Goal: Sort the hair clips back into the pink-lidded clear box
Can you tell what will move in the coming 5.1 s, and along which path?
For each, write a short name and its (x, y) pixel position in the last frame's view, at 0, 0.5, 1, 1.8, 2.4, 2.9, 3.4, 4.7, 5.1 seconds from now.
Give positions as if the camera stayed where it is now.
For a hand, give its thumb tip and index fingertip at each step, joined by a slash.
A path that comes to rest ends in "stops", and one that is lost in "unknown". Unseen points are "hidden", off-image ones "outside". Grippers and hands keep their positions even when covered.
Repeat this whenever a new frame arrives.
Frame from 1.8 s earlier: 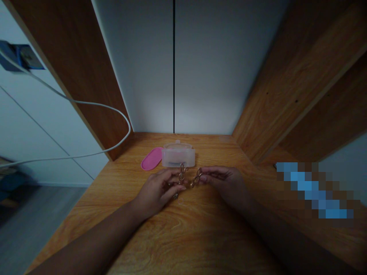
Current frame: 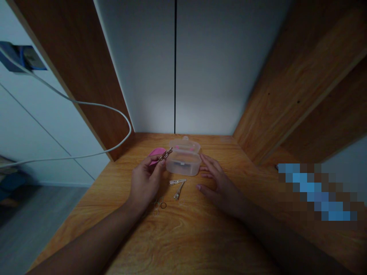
gold hair clip: (165, 155) (171, 159) (172, 162) (174, 161) (175, 166) hidden hidden hidden hidden
gold hair clip: (166, 155) (173, 159) (174, 163) (176, 161) (178, 167) hidden hidden hidden hidden
silver pearl hair clip: (179, 191) (179, 191) (179, 191) (179, 191) (179, 191) (179, 191) (179, 191) (182, 197) (186, 203)
left hand: (165, 160)/(166, 156) (167, 164)/(168, 156) (170, 166)/(172, 158) (170, 166)/(173, 160) (172, 168)/(175, 165) (173, 169)/(175, 169) (183, 192)/(179, 185) (180, 201)/(176, 202) (184, 206)/(182, 207)
right hand: (199, 184)/(199, 156) (200, 184)/(194, 166) (200, 185)/(194, 168) (200, 186)/(193, 168) (200, 186)/(193, 167) (201, 182)/(194, 165) (206, 176)/(200, 167) (198, 201)/(188, 184) (192, 204)/(189, 203)

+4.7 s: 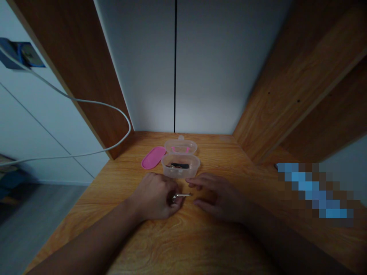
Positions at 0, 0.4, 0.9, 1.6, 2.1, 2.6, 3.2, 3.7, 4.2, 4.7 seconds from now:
silver pearl hair clip: (181, 196) (185, 201) (187, 194) (195, 181) (191, 182) (197, 177) (191, 177) (194, 180) (191, 183) (190, 186)
silver pearl hair clip: hidden hidden (179, 182) (183, 182) (182, 181) (183, 179) (179, 174) (183, 181) (183, 183) (184, 185)
left hand: (179, 199)/(175, 201) (183, 204)/(181, 205) (178, 186)/(176, 189) (185, 186)/(186, 180) (185, 186)/(186, 176) (183, 182)/(185, 167) (185, 181)/(184, 174) (186, 184)/(185, 169) (186, 187)/(184, 171) (189, 191)/(189, 177)
right hand: (197, 199)/(187, 183) (191, 202)/(189, 201) (195, 195)/(189, 196) (206, 186)/(201, 186) (197, 189)/(190, 183) (199, 184)/(194, 181) (195, 182)/(194, 182) (191, 188)/(195, 187) (187, 195)/(192, 191) (189, 197)/(191, 194)

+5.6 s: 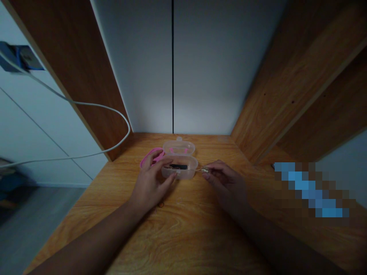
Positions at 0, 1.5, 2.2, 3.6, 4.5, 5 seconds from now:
silver pearl hair clip: (202, 170) (186, 171) stops
silver pearl hair clip: (202, 170) (188, 177) stops
left hand: (173, 173)/(173, 160) (175, 178)/(177, 172) (176, 178)/(177, 171) (156, 203)/(157, 205) (169, 208)/(170, 205) (150, 202)/(151, 198)
right hand: (204, 174)/(203, 170) (195, 181)/(191, 176) (192, 194)/(187, 192) (186, 200)/(187, 205) (189, 205)/(184, 209) (189, 204)/(183, 206)

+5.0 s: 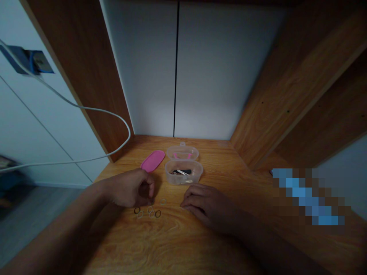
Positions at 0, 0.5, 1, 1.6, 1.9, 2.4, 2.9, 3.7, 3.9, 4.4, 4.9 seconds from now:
pink oval lid: (153, 161) (153, 161) (153, 161) (152, 158) (162, 147) (183, 164) stops
left hand: (150, 204)/(151, 200) (152, 205)/(156, 201) (159, 177)/(152, 180) (152, 165)/(147, 156) (156, 161)/(156, 150) (170, 176)/(178, 167) (170, 175)/(176, 168) (171, 177)/(175, 169) (172, 177)/(176, 169) (169, 178)/(176, 169) (159, 183)/(162, 176)
right hand: (187, 207)/(182, 209) (187, 207)/(181, 209) (188, 206)/(182, 208) (195, 194)/(189, 193) (198, 189)/(190, 185) (199, 179)/(192, 166) (200, 177)/(194, 169) (200, 179)/(193, 167) stops

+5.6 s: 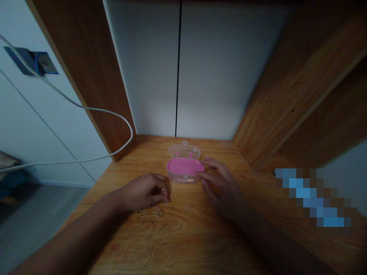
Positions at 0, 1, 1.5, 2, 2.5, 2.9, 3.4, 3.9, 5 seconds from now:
small pale elastic bands: (167, 201) (185, 202) (187, 199) (187, 196) (187, 193) (187, 195) stops
left hand: (167, 199)/(166, 202) (186, 203)/(179, 201) (187, 204)/(189, 198) (184, 198)/(191, 192) (182, 199)/(184, 197) (183, 201)/(183, 200) (184, 201)/(190, 197) (186, 199)/(191, 195) (187, 199)/(185, 203)
right hand: (205, 180)/(196, 174) (187, 210)/(186, 204) (190, 202)/(188, 200) (191, 200)/(187, 195) (192, 195)/(194, 192) (193, 197)/(196, 197) (192, 200)/(187, 195) (191, 200)/(187, 195) (190, 204)/(186, 200)

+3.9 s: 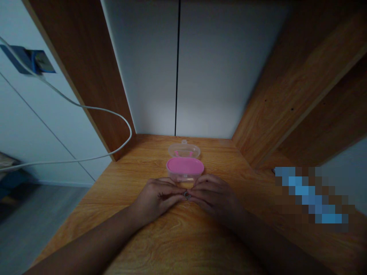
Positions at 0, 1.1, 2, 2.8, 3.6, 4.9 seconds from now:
pink oval lid: (185, 166) (185, 166) (185, 166) (187, 172) (188, 173) (182, 167)
small pale elastic bands: (187, 195) (187, 196) (202, 169) (204, 169) (192, 165) (192, 165)
left hand: (185, 198)/(191, 194) (186, 198)/(185, 202) (173, 176)/(174, 161) (179, 187)/(170, 153) (177, 187)/(172, 155) (142, 214)/(141, 202)
right hand: (190, 199)/(187, 194) (190, 203)/(186, 199) (204, 173)/(203, 170) (204, 171)/(204, 168) (207, 169)/(205, 169) (201, 187)/(197, 189)

